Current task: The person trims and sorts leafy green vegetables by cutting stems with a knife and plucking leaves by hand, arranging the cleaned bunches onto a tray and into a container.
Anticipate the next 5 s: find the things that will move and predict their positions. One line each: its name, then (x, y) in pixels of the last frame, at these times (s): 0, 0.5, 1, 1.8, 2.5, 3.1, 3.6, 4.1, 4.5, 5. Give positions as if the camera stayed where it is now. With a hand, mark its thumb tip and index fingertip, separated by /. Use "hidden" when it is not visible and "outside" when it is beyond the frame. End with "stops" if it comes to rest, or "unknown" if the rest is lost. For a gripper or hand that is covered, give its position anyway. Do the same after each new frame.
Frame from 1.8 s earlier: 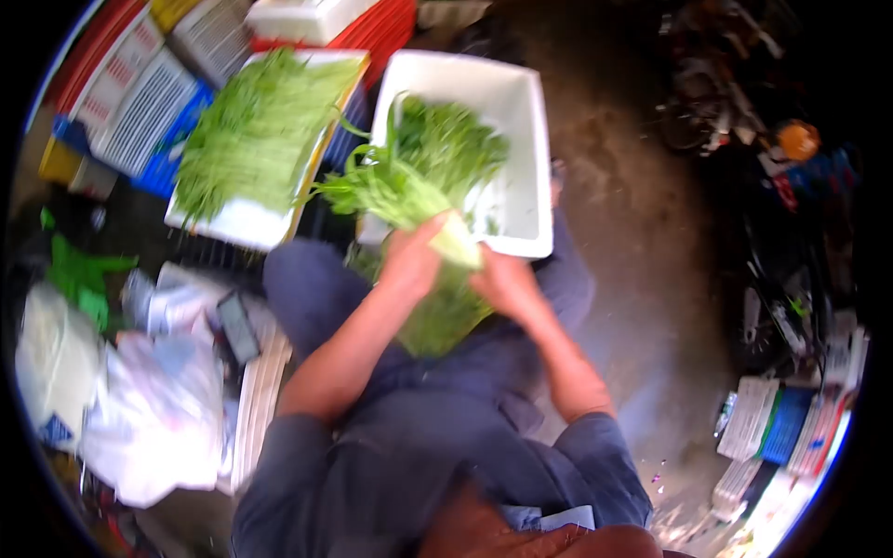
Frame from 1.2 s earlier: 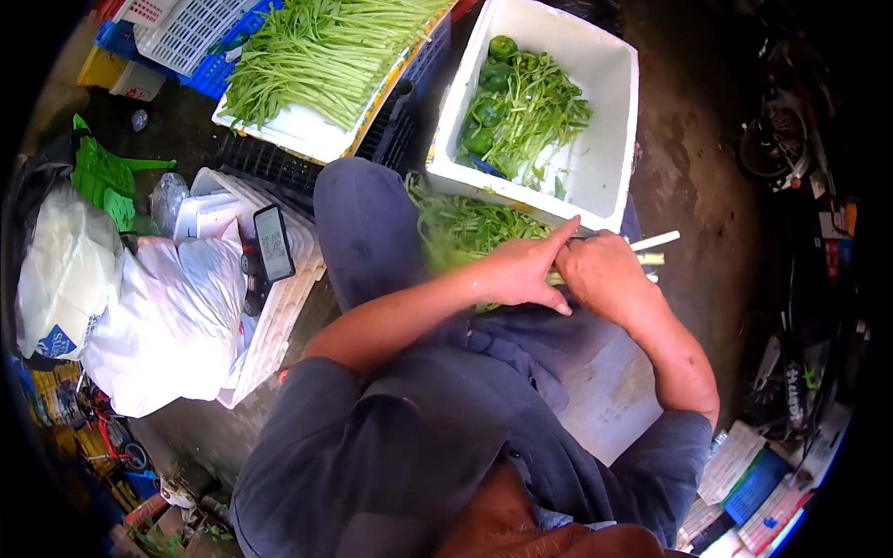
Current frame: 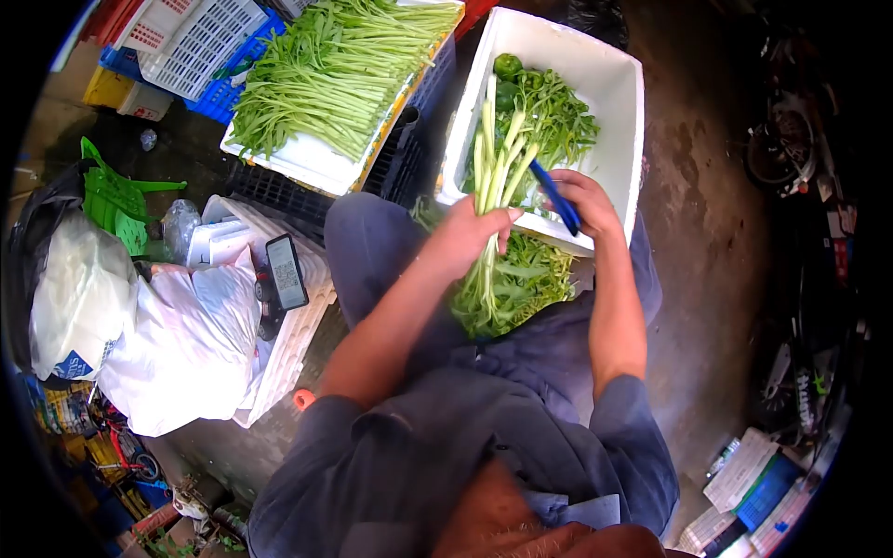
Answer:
bunch of leafy green stalks: (491, 216) (404, 211) (428, 315) (226, 188) (324, 75) (332, 65) hidden hidden hidden hidden
blue-handled knife: (553, 195) (581, 268) (493, 292) (547, 285) (519, 268) (454, 163) (454, 180) (460, 184) stops
left hand: (515, 215)/(513, 216) (467, 224)/(436, 212) (474, 305)/(465, 297) (287, 185)/(282, 154) (357, 82)/(363, 68) (361, 87)/(359, 51) (375, 67)/(359, 49) (501, 116)/(500, 103) (478, 99)/(481, 89) (477, 95)/(478, 86)
right hand: (559, 185)/(548, 177) (579, 283)/(581, 258) (499, 313)/(504, 296) (543, 308)/(542, 301) (517, 290)/(520, 289) (452, 178)/(460, 163) (479, 195)/(494, 176) (542, 181)/(549, 188) (530, 168)/(531, 176) (518, 156)/(520, 167)

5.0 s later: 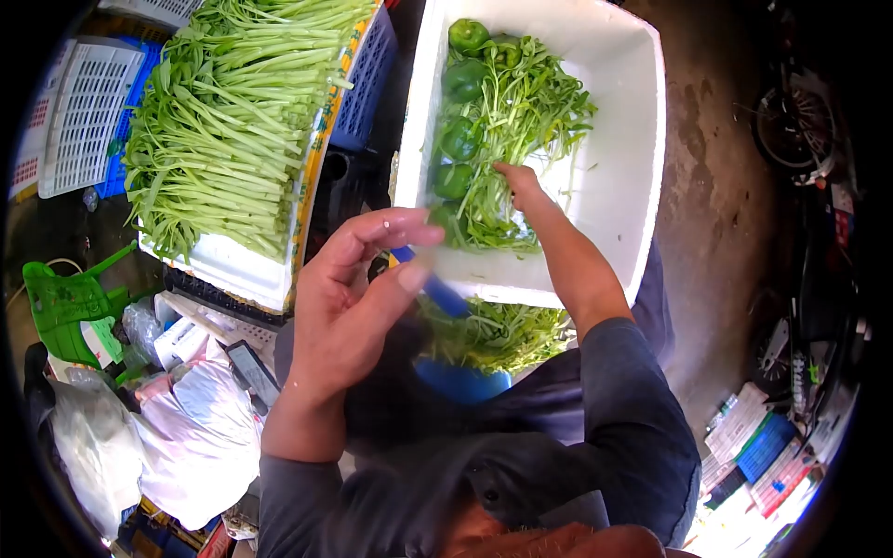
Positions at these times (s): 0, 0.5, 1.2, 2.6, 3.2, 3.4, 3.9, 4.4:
bunch of leafy green stalks: hidden hidden (568, 212) (527, 342) (552, 339) (560, 340) (543, 366) (525, 330)
left hand: (417, 266)/(416, 211) (399, 255)/(404, 212) (415, 250)/(414, 215) (537, 343)/(539, 336) (547, 365)/(553, 345) (547, 364)/(555, 345) (546, 354)/(557, 342) (534, 329)/(538, 325)
right hand: (494, 163)/(498, 171) (542, 169)/(543, 174) (578, 240)/(591, 233) (503, 399)/(504, 393) (571, 339)/(584, 317) (567, 352)/(574, 334) (569, 367)/(575, 354) (512, 433)/(515, 426)

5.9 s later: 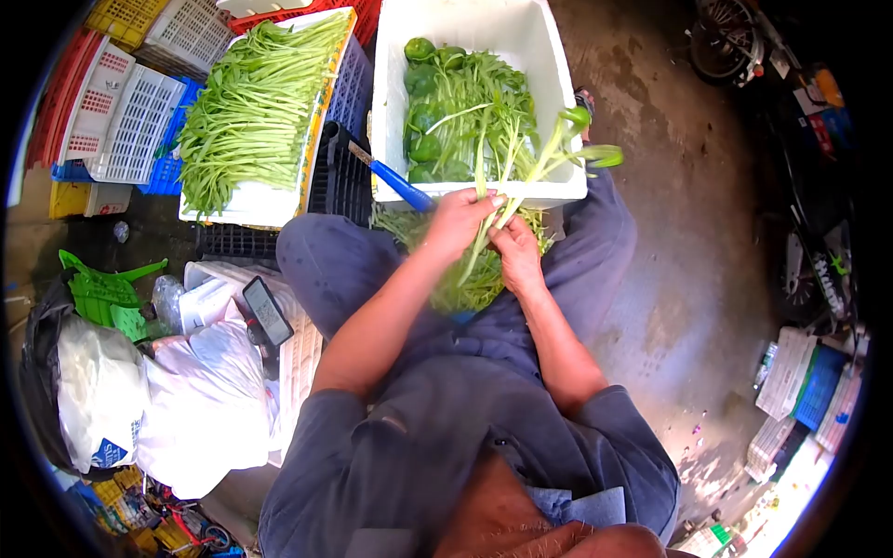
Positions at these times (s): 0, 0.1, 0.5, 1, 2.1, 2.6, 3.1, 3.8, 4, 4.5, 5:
bunch of leafy green stalks: (502, 195) (497, 196) (514, 197) (488, 165) (356, 73) (389, 79) (431, 103) (412, 116) (397, 113) (416, 117) (393, 109)
left hand: (499, 200)/(504, 197) (497, 202)/(503, 201) (476, 183)/(490, 188) (484, 191)/(492, 192) (376, 80)/(385, 84) (412, 94)/(413, 96) (445, 127)/(452, 133) (430, 112)/(435, 114) (415, 103)/(419, 110) (439, 122)/(437, 120) (412, 102)/(412, 105)
right hand: (490, 229)/(487, 218) (488, 228)/(484, 218) (517, 199)/(513, 197) (484, 200)/(478, 196) (461, 109)/(459, 113) (464, 117)/(457, 116) (455, 186)/(450, 168) (466, 192)/(475, 201) (452, 244)/(465, 246) (442, 137)/(448, 141) (457, 213)/(457, 215)

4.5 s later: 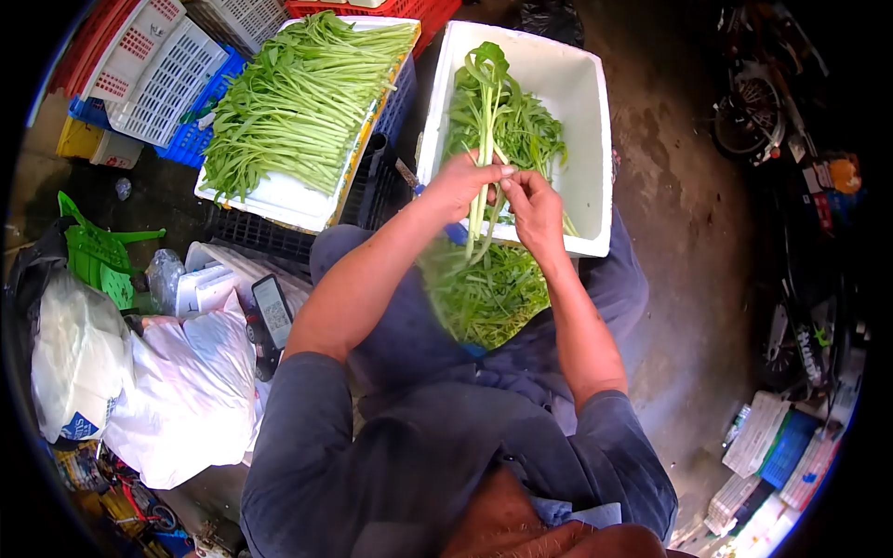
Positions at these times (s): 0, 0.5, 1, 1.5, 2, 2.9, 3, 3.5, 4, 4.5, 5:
bunch of leafy green stalks: (486, 156) (465, 143) (467, 134) (460, 128) (473, 140) (501, 163) (507, 167) (478, 157) (502, 148) (499, 148) (486, 138)
left hand: (509, 168)/(505, 164) (487, 141)/(483, 143) (485, 132)/(488, 131) (483, 128)/(482, 130) (500, 150)/(493, 148) (512, 177)/(513, 166) (520, 183)/(523, 169) (495, 151)/(494, 148) (517, 177)/(516, 161) (515, 172)/(511, 164) (487, 145)/(501, 139)
right hand: (507, 182)/(510, 187) (503, 256)/(502, 257) (548, 202)/(556, 203) (578, 211)/(579, 219) (587, 252)/(586, 241) (520, 205)/(524, 193) (531, 180)/(525, 178) (516, 262)/(509, 266) (542, 181)/(546, 162) (549, 197)/(548, 195) (547, 220)/(546, 221)

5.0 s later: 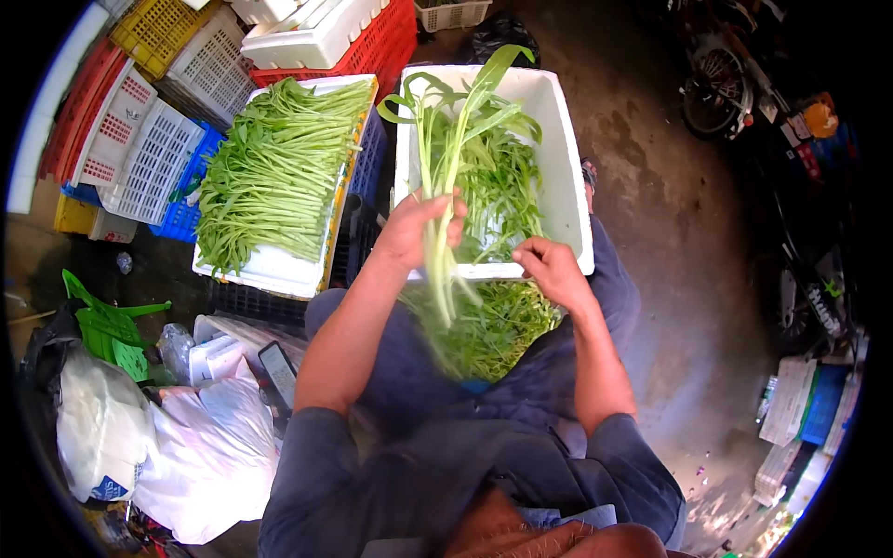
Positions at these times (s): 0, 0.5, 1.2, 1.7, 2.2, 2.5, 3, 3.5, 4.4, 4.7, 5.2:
bunch of leafy green stalks: (440, 193) (433, 191) (452, 195) (448, 199) (449, 194) (453, 197) (461, 199) (461, 207) (443, 202) (453, 205) (437, 199)
left hand: (441, 199)/(455, 190) (433, 196)/(451, 187) (474, 214)/(479, 199) (472, 216)/(471, 204) (466, 214)/(468, 206) (476, 216)/(473, 208) (481, 219)/(477, 211) (479, 225)/(488, 216) (459, 200)/(459, 198) (471, 211)/(475, 209) (450, 190)/(454, 185)
right hand: (517, 256)/(518, 256) (541, 221)/(540, 224) (490, 186)/(490, 176) (480, 196)/(488, 195) (476, 226)/(483, 227) (475, 202)/(479, 196) (489, 215)/(494, 222) (501, 217)/(499, 222) (485, 335)/(482, 329) (499, 271)/(503, 250) (464, 270)/(467, 268)

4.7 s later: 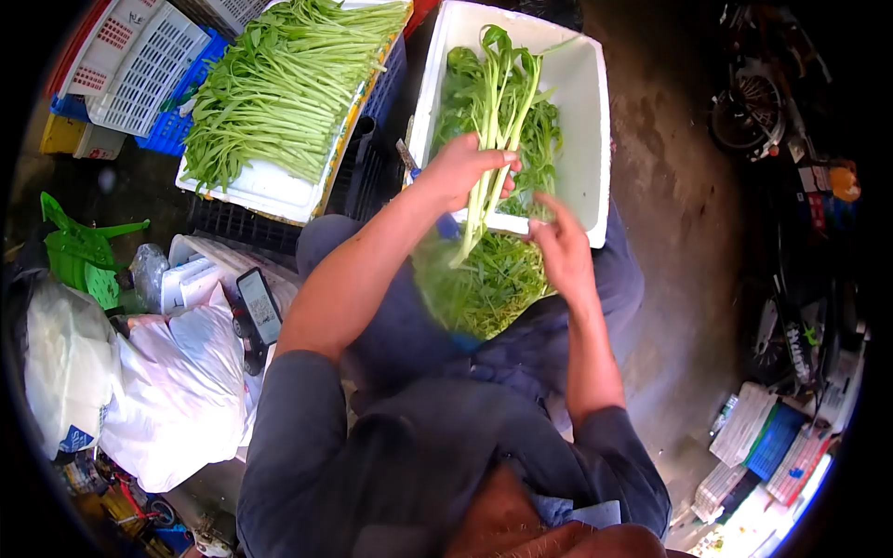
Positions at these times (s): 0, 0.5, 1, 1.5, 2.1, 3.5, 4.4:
bunch of leafy green stalks: (491, 145) (475, 135) (451, 122) (448, 116) (484, 132) (458, 113) (492, 142)
left hand: (511, 155)/(514, 155) (493, 128)/(495, 124) (457, 97)/(463, 87) (467, 102)/(470, 101) (512, 159)/(509, 146) (479, 108)/(478, 102) (511, 163)/(510, 147)
right hand: (529, 226)/(533, 205) (490, 218)/(494, 216) (546, 222)/(545, 222) (510, 182)/(517, 200) (512, 185)/(513, 181) (561, 191)/(556, 197) (504, 195)/(511, 176)

